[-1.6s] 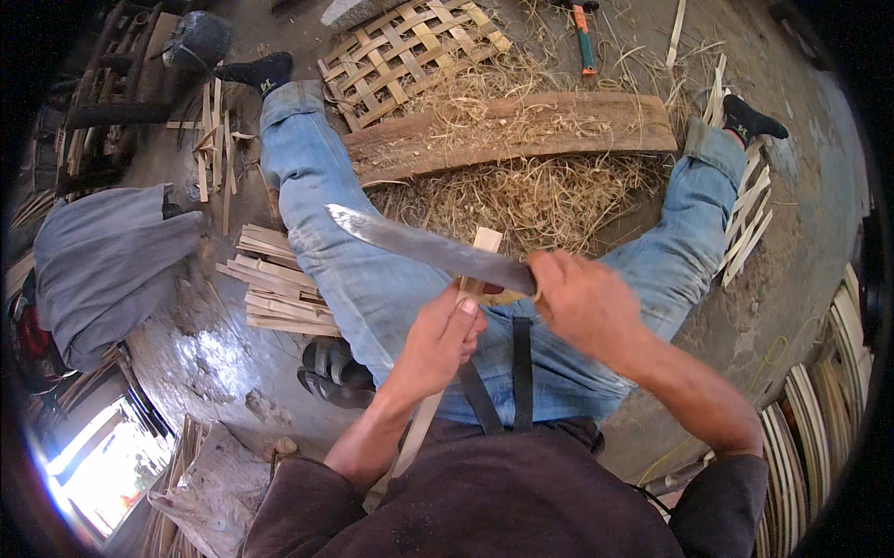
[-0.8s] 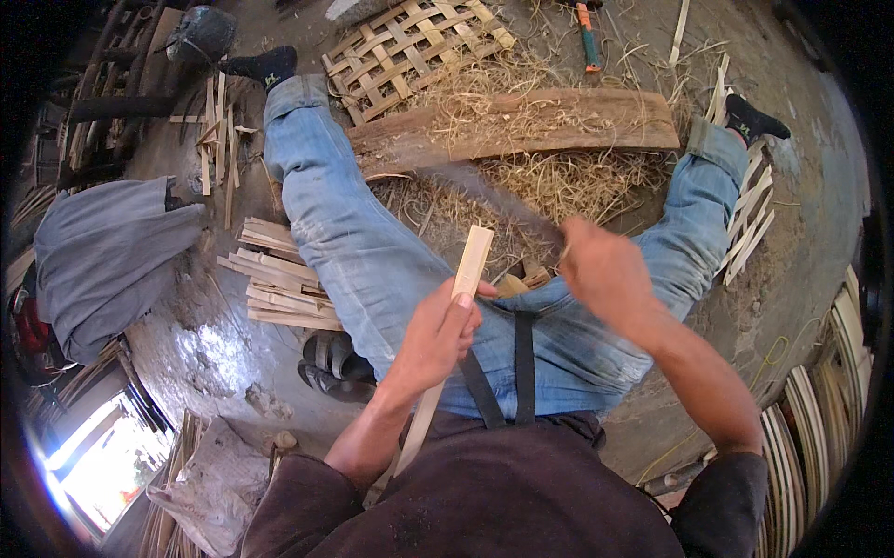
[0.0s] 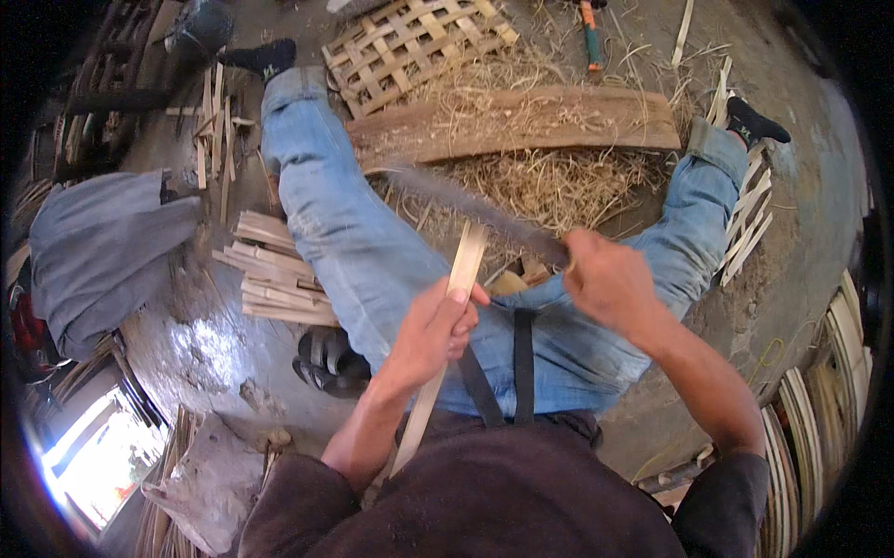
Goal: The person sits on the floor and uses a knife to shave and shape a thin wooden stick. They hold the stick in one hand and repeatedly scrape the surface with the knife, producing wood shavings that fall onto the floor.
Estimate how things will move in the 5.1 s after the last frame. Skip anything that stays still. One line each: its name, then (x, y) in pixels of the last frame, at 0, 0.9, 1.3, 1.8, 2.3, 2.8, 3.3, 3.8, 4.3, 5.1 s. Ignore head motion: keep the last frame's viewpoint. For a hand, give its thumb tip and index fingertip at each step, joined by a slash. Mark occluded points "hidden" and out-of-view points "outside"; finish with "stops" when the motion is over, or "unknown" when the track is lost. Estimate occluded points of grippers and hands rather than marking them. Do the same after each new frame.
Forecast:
large knife with wooden handle: (506, 227) (527, 182) (612, 187) (567, 205) (501, 129) (490, 144) (537, 125) (549, 153) (549, 153) (527, 146)
thin flat wooden stick: (441, 339) (419, 338) (427, 199) (354, 211) (407, 268) (399, 261) (404, 252) (456, 174) (745, 204) hidden
left hand: (462, 283)/(479, 299) (471, 273)/(480, 259) (425, 289)/(435, 252) (352, 216)/(399, 238) (402, 286)/(439, 317) (403, 266)/(427, 255) (398, 234)/(424, 216) (428, 139)/(455, 116) (510, 174)/(518, 164) (289, 239)/(287, 240)
right hand: (571, 263)/(576, 247) (522, 242)/(531, 219) (576, 212)/(589, 204) (551, 238)/(569, 209) (577, 194)/(574, 166) (540, 199)/(550, 175) (552, 172)/(567, 160) (500, 271)/(483, 274) (730, 242)/(740, 238) (561, 200)/(580, 174)

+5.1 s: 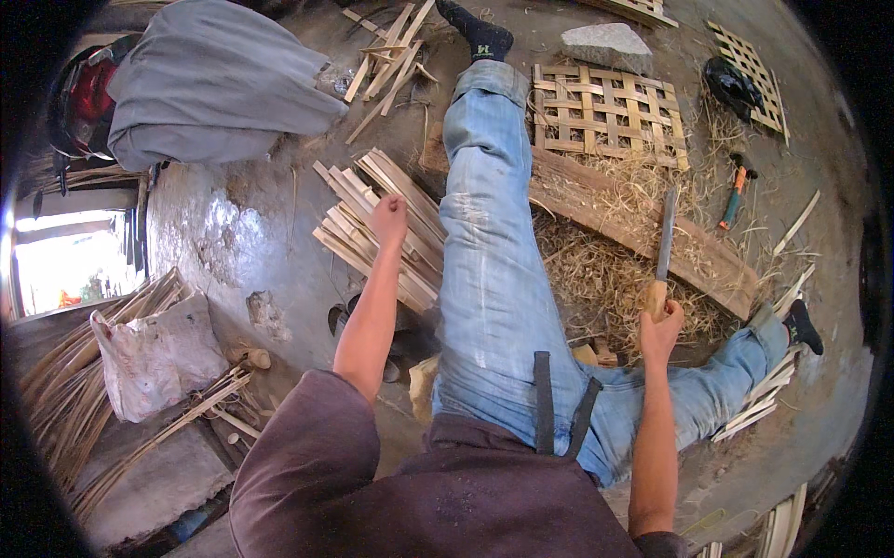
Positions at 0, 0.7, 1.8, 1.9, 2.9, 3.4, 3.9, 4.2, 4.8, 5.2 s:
large knife with wooden handle: (662, 265) (689, 266) (708, 277) (704, 271) (592, 238) (612, 252) (602, 249) (614, 248) (581, 243) (568, 245)
thin flat wooden stick: hidden (367, 194) (585, 163) (584, 170) (590, 190) (591, 205) (596, 203) (584, 207) (590, 208) (578, 208)
left hand: (405, 199)/(400, 198) (376, 194)/(376, 193) (507, 86)/(537, 71) (497, 86)/(534, 76) (493, 140)/(522, 163) (500, 154)/(527, 166) (518, 159)/(525, 171) (459, 194)/(528, 157) (510, 191)/(536, 198) (492, 177)/(520, 192)
right hand: (646, 314)/(670, 303) (668, 305)/(683, 298) (657, 348)/(678, 300) (652, 354)/(672, 303) (569, 287)/(586, 267) (583, 309)/(600, 298) (578, 304)/(588, 296) (591, 294)/(601, 288) (570, 301)/(580, 288) (567, 303)/(577, 289)

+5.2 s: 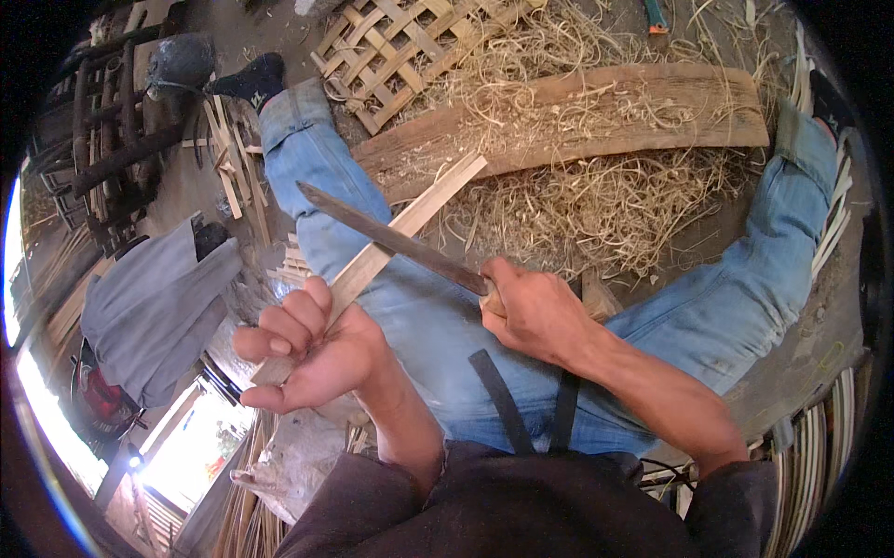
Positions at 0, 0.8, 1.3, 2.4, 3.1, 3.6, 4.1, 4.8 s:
large knife with wooden handle: (433, 259) (506, 206) (406, 277) (499, 204) (544, 226) (466, 208) (502, 192) (443, 220)
thin flat wooden stick: (374, 258) (370, 261) (358, 251) (362, 244) (340, 250) (361, 245) (344, 254) (355, 254)
left hand: (235, 410)/(279, 356) (241, 405)/(275, 334) (226, 359)/(266, 309) (220, 345)/(258, 303) (209, 404)/(242, 330) (234, 373)/(280, 311) (213, 376)/(257, 328) (230, 379)/(269, 325)
right hand: (490, 303)/(498, 272) (530, 247)/(543, 230) (453, 328)/(459, 293) (524, 252)/(536, 234) (537, 234)/(550, 219) (497, 251)/(504, 232) (530, 233)/(542, 216) (481, 265)/(495, 249)

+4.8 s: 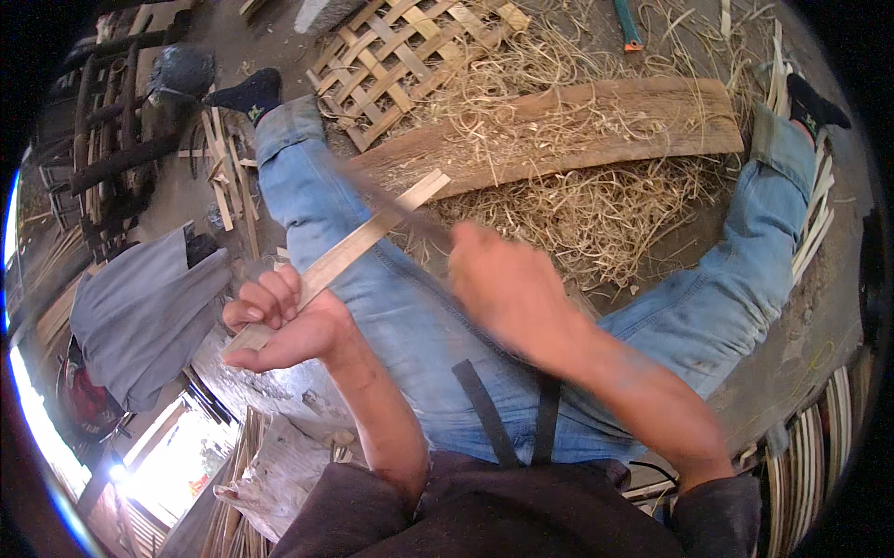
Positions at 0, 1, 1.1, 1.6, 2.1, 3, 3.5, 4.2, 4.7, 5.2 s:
large knife with wooden handle: (426, 227) (482, 211) (474, 207) (446, 251) (481, 214) (473, 226) (497, 195) (499, 220) (492, 182) (543, 194)
thin flat wooden stick: (342, 257) (335, 265) (339, 273) (337, 264) (334, 267) (339, 250) (413, 252) (449, 225) (481, 200) (471, 176)
left hand: (217, 369)/(257, 320) (227, 374)/(267, 322) (228, 388)/(266, 333) (224, 371)/(264, 317) (220, 364)/(258, 317) (220, 345)/(250, 297) (254, 154)/(288, 166) (379, 226)/(394, 200) (392, 158)/(390, 147) (480, 154)/(461, 146)
right hand: (461, 270)/(475, 256) (511, 249)/(519, 234) (511, 251)/(520, 234) (491, 290)/(501, 270) (503, 260)/(516, 242) (507, 272)/(516, 254) (490, 265)/(501, 242) (483, 294)/(494, 263) (466, 242)/(485, 219) (521, 235)/(540, 216)

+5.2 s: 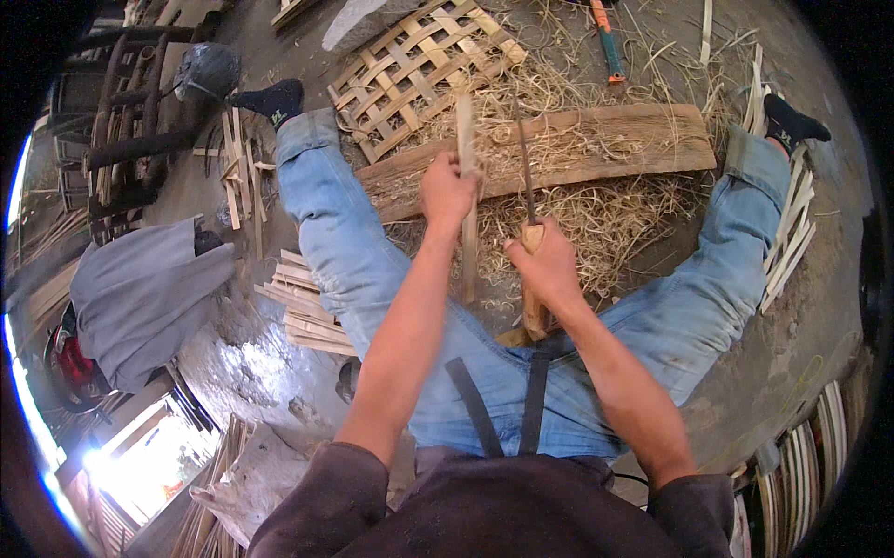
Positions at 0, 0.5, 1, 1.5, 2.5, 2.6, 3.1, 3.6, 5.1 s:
large knife with wooden handle: (531, 206) (419, 267) (476, 249) (476, 230) (421, 257) (466, 218) (481, 214) (396, 279) (486, 252)
thin flat wooden stick: (468, 193) (291, 236) (333, 247) (342, 224) hidden hidden (360, 239) (350, 238) (440, 275)
left hand: (477, 172)/(461, 165) (217, 252)/(228, 226) (274, 271)/(325, 238) (299, 246)/(318, 184) unknown
right hand: (511, 241)/(528, 228) (454, 405)/(483, 285) (492, 290)/(502, 267) (486, 283)/(502, 252) (460, 294)/(466, 267) (481, 271)/(492, 257) (504, 254)/(513, 245) (444, 304)/(455, 288) (446, 286)/(455, 281)

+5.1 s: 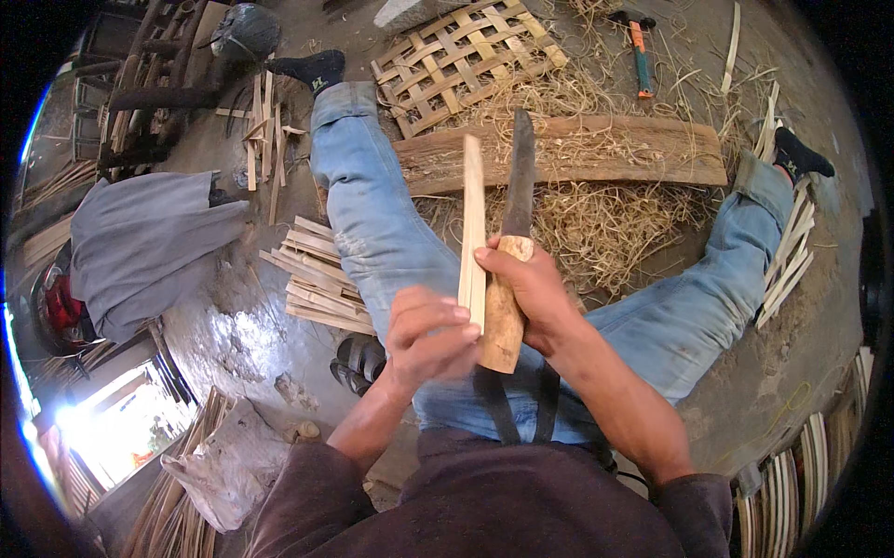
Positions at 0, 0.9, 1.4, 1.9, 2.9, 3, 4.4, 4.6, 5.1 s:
large knife with wooden handle: (517, 223) (492, 208) (486, 176) (490, 195) stops
thin flat wooden stick: (474, 237) (368, 147) (405, 194) (441, 231) (435, 241) (431, 240) (427, 238) (433, 234) (434, 233)
left hand: (474, 354)/(460, 330) (288, 134)/(280, 126) (319, 148)/(324, 144) (226, 174)/(235, 172) (354, 187)/(315, 163) (345, 189)/(307, 167) (317, 159)/(308, 167) (314, 169)/(305, 175) (245, 184)/(265, 184)
right hand: (476, 251)/(483, 250) (478, 271)/(494, 250) (471, 237)/(498, 199) (475, 255)/(491, 230) (470, 265)/(485, 241) (468, 264)/(483, 241) (468, 262)/(484, 235) stops

